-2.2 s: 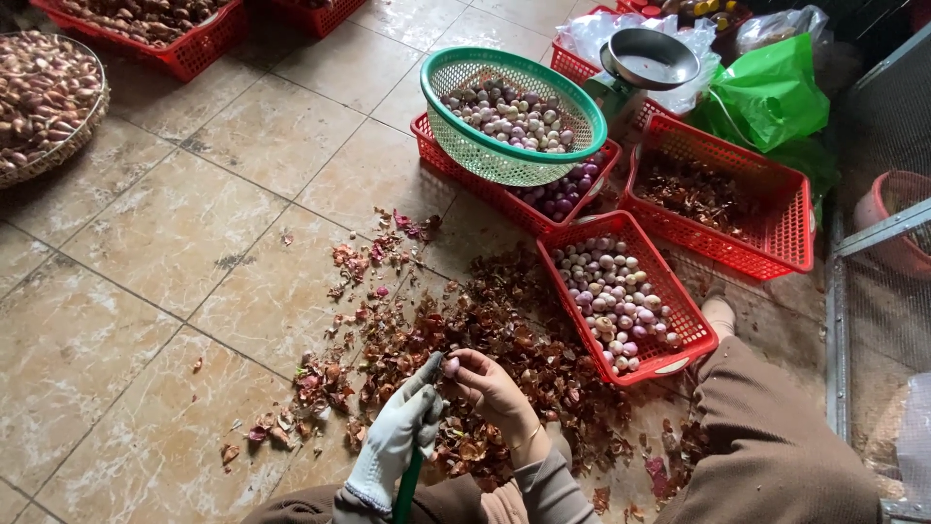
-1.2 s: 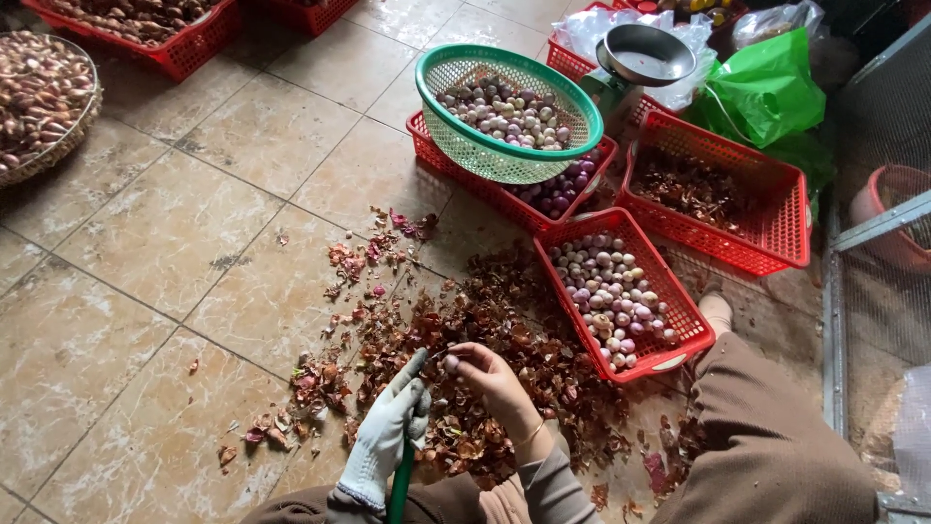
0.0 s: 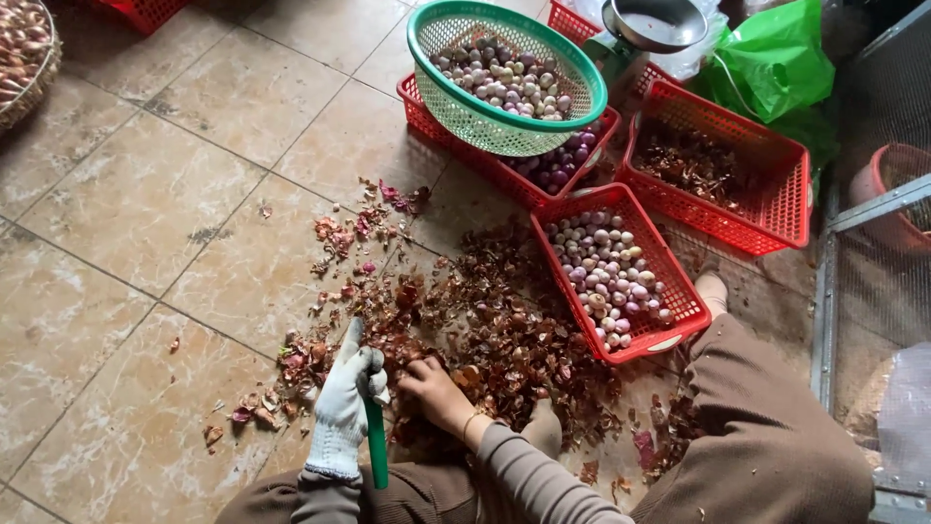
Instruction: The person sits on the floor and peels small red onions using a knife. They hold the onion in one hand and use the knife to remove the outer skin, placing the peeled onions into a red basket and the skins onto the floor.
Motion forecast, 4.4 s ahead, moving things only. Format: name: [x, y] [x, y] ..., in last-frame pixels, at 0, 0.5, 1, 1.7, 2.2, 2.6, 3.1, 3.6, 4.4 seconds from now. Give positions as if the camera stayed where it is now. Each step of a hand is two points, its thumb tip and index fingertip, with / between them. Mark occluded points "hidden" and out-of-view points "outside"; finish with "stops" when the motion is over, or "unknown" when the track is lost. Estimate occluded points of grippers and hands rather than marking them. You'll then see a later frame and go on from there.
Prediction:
green-handled knife: [371, 410] [357, 401] [369, 403] [401, 415] [403, 423] [403, 418] [407, 422] [409, 422] [416, 425]
handful of onion skins: [413, 377] [445, 264] hidden hidden hidden hidden hidden hidden hidden
small red onion: hidden hidden [410, 301] [433, 339] [430, 343] [429, 339] [436, 344] stops
left hand: [370, 352]/[363, 318] [349, 342]/[340, 311] [362, 341]/[353, 316] [427, 368]/[420, 322] [416, 361]/[424, 342] [423, 369]/[419, 325] [428, 373]/[427, 337] [435, 384]/[436, 334] [427, 371]/[430, 334]
right hand: [404, 387]/[402, 384] [451, 257]/[451, 243] [415, 313]/[411, 301] [428, 338]/[427, 321] [437, 344]/[428, 332] [437, 343]/[428, 328] [434, 350]/[432, 340] [444, 347]/[435, 333] [445, 349]/[433, 321]

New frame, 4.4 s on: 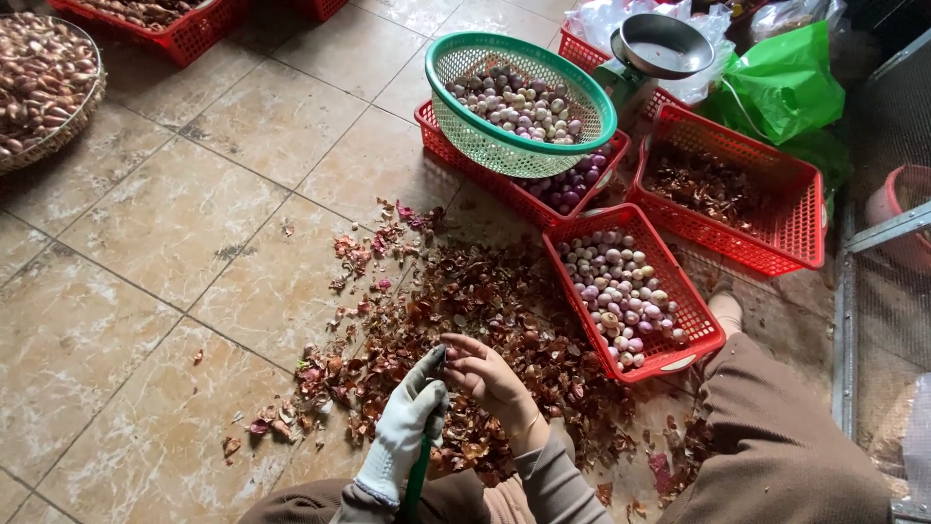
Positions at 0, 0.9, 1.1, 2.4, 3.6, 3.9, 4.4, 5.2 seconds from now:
green-handled knife: [426, 437] [422, 436] [421, 439] [422, 436] [413, 402] [408, 399] [402, 415] [425, 422]
left hand: [438, 384]/[441, 347] [431, 379]/[427, 342] [433, 383]/[428, 338] [430, 377]/[433, 341] [423, 359]/[415, 327] [415, 355]/[408, 324] [414, 372]/[401, 329] [444, 377]/[441, 334]
right hand: [456, 362]/[444, 335] [457, 357]/[451, 342] [455, 358]/[450, 344] [455, 356]/[443, 341] [444, 240]/[439, 231] [503, 255]/[498, 240] [446, 361]/[447, 346] [468, 352]/[461, 332]

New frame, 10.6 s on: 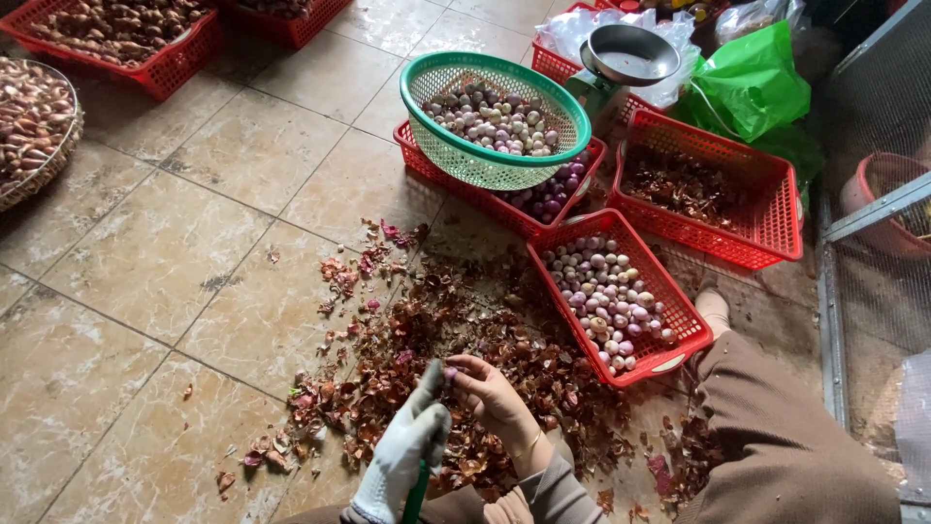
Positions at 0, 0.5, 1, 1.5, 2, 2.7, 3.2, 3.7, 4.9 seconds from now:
green-handled knife: [426, 451] [418, 451] [426, 450] [420, 452] [418, 454] [396, 444] [420, 440] [420, 449] [421, 450]
small red onion: hidden hidden hidden hidden hidden [433, 312] [435, 362] [432, 370] [439, 376]
left hand: [440, 405]/[437, 358] [427, 398]/[425, 357] [440, 409]/[437, 359] [433, 404]/[425, 357] [423, 393]/[427, 361] [394, 386]/[379, 353] [434, 398]/[423, 350] [422, 393]/[428, 360] [421, 390]/[419, 360]
right hand: [455, 376]/[449, 358] [456, 380]/[447, 357] [453, 379]/[447, 362] [457, 376]/[453, 359] [466, 366]/[456, 351] [440, 318]/[427, 308] [437, 363]/[433, 353] [438, 371]/[432, 363] [446, 376]/[436, 364]

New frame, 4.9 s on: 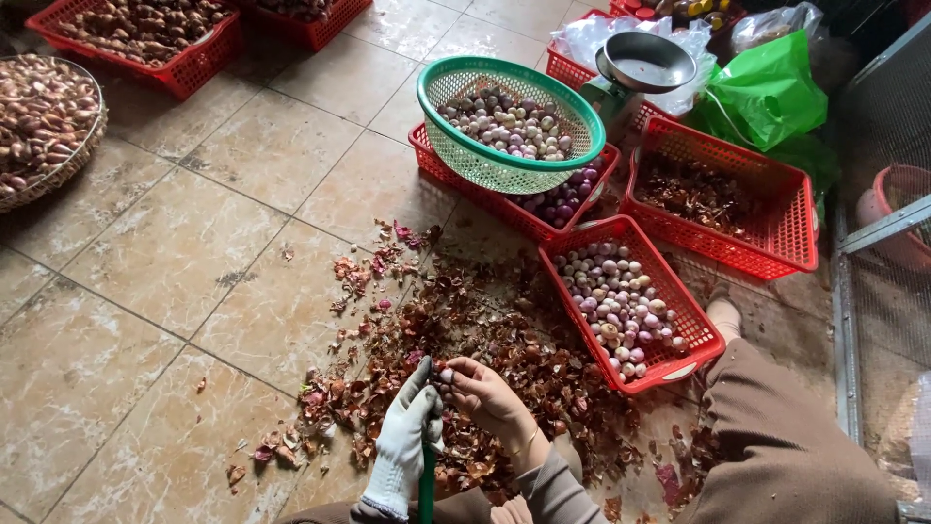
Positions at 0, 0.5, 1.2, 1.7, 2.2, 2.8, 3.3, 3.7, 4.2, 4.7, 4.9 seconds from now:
small red onion: [447, 376] [447, 374] [449, 371] [454, 368] [469, 354] hidden hidden hidden hidden hidden hidden
left hand: [429, 389]/[428, 359] [445, 406]/[439, 358] [429, 394]/[416, 350] [432, 398]/[425, 353] [422, 393]/[415, 354] [417, 391]/[405, 356] [432, 397]/[420, 354] [432, 398]/[421, 353] [442, 398]/[441, 368] [448, 407]/[441, 354] [455, 407]/[446, 363]
right hand: [454, 376]/[444, 363] [454, 379]/[448, 361] [456, 377]/[447, 357] [460, 374]/[453, 358] [479, 359]/[472, 343] [539, 316]/[533, 297] [509, 317]/[504, 299] [489, 327]/[492, 314] [457, 383]/[456, 364] [462, 371]/[459, 360] [458, 375]/[457, 371]

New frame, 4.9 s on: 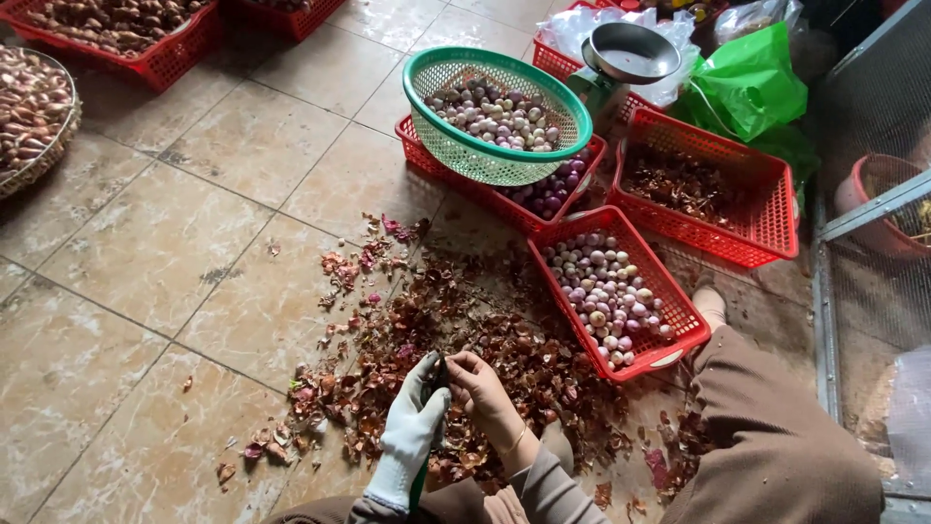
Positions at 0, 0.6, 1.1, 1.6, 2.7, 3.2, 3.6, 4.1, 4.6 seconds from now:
left hand: [445, 398]/[436, 355] [433, 392]/[435, 364] [446, 403]/[438, 354] [432, 392]/[438, 356] [437, 392]/[436, 356] [440, 397]/[442, 360] [437, 392]/[435, 356] [438, 392]/[439, 357] [422, 384]/[417, 348]
right hand: [448, 366]/[446, 363] [442, 381]/[428, 358] [450, 368]/[442, 351] [454, 368]/[444, 352] [454, 371]/[444, 351] [455, 373]/[447, 348] [455, 371]/[445, 350] [456, 369]/[454, 353] [457, 368]/[448, 342]

